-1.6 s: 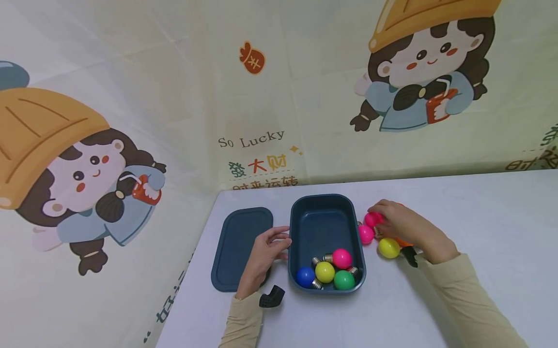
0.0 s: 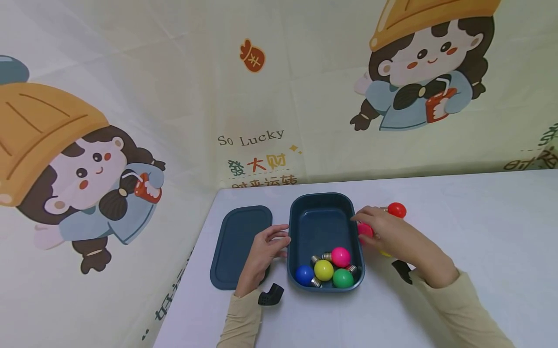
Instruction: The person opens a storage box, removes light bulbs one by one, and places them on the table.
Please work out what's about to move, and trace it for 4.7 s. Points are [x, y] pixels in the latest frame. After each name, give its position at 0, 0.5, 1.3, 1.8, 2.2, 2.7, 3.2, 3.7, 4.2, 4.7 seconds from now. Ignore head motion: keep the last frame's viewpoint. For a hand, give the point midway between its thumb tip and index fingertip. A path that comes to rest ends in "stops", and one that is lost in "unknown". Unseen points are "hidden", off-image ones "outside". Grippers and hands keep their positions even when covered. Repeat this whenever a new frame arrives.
pink light bulb: [339, 257] [339, 257] [338, 257] [337, 257] [336, 257] [333, 252] [334, 249] [338, 246] [345, 242] [352, 237]
right hand: [360, 235] [352, 243] [340, 260] [336, 263] [334, 263] [333, 260] [334, 258] [339, 255] [346, 252] [354, 245]

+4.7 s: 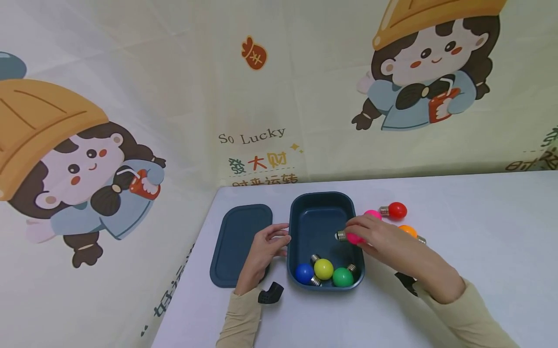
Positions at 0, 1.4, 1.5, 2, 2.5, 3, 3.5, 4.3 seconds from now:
pink light bulb: [352, 237] [383, 226] [386, 225] [397, 217] [402, 216] [401, 218] [399, 219] [397, 217]
right hand: [354, 246] [384, 235] [387, 234] [395, 227] [402, 228] [402, 229] [399, 230] [396, 231]

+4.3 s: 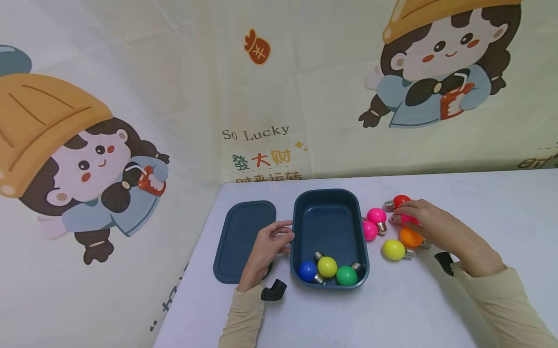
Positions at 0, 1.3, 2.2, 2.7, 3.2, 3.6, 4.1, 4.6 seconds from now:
pink light bulb: [406, 218] [416, 227] stops
right hand: [405, 231] [380, 238] [352, 252] [334, 266] [326, 274] [325, 276] [326, 276] [333, 269]

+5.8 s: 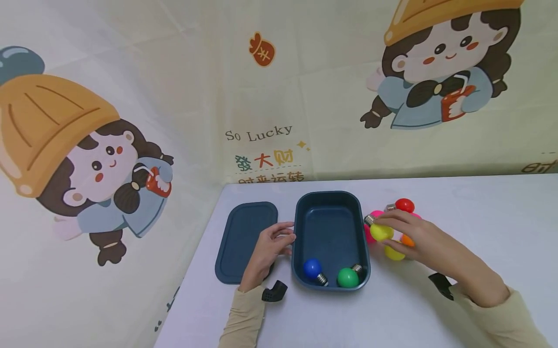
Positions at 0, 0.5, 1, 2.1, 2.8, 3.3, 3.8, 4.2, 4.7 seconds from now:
yellow light bulb: [380, 230] [404, 225] [424, 223] [436, 229] [438, 230] [442, 227] stops
right hand: [382, 239] [408, 235] [427, 232] [434, 237] [430, 234] [413, 232] [389, 239] [374, 253] [355, 262]

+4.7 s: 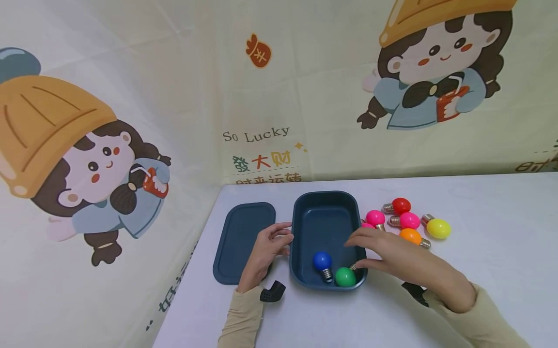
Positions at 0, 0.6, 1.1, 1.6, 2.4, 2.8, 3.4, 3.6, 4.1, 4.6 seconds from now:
green light bulb: [346, 276] [346, 276] [345, 274] [341, 270] [335, 259] [335, 256] [340, 247] [347, 242] [365, 233] [378, 232]
right hand: [353, 262] [344, 265] [342, 275] [339, 273] [336, 264] [335, 262] [342, 253] [349, 249] [367, 240] [382, 237]

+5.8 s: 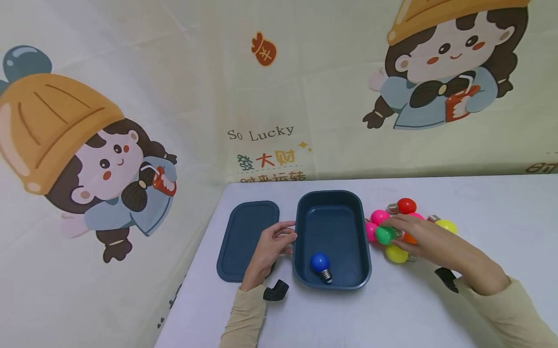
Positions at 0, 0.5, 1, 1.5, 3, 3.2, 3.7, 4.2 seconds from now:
right hand: [390, 239] [389, 245] [391, 248] [379, 246] [328, 255] [323, 258] [318, 266] [316, 270]

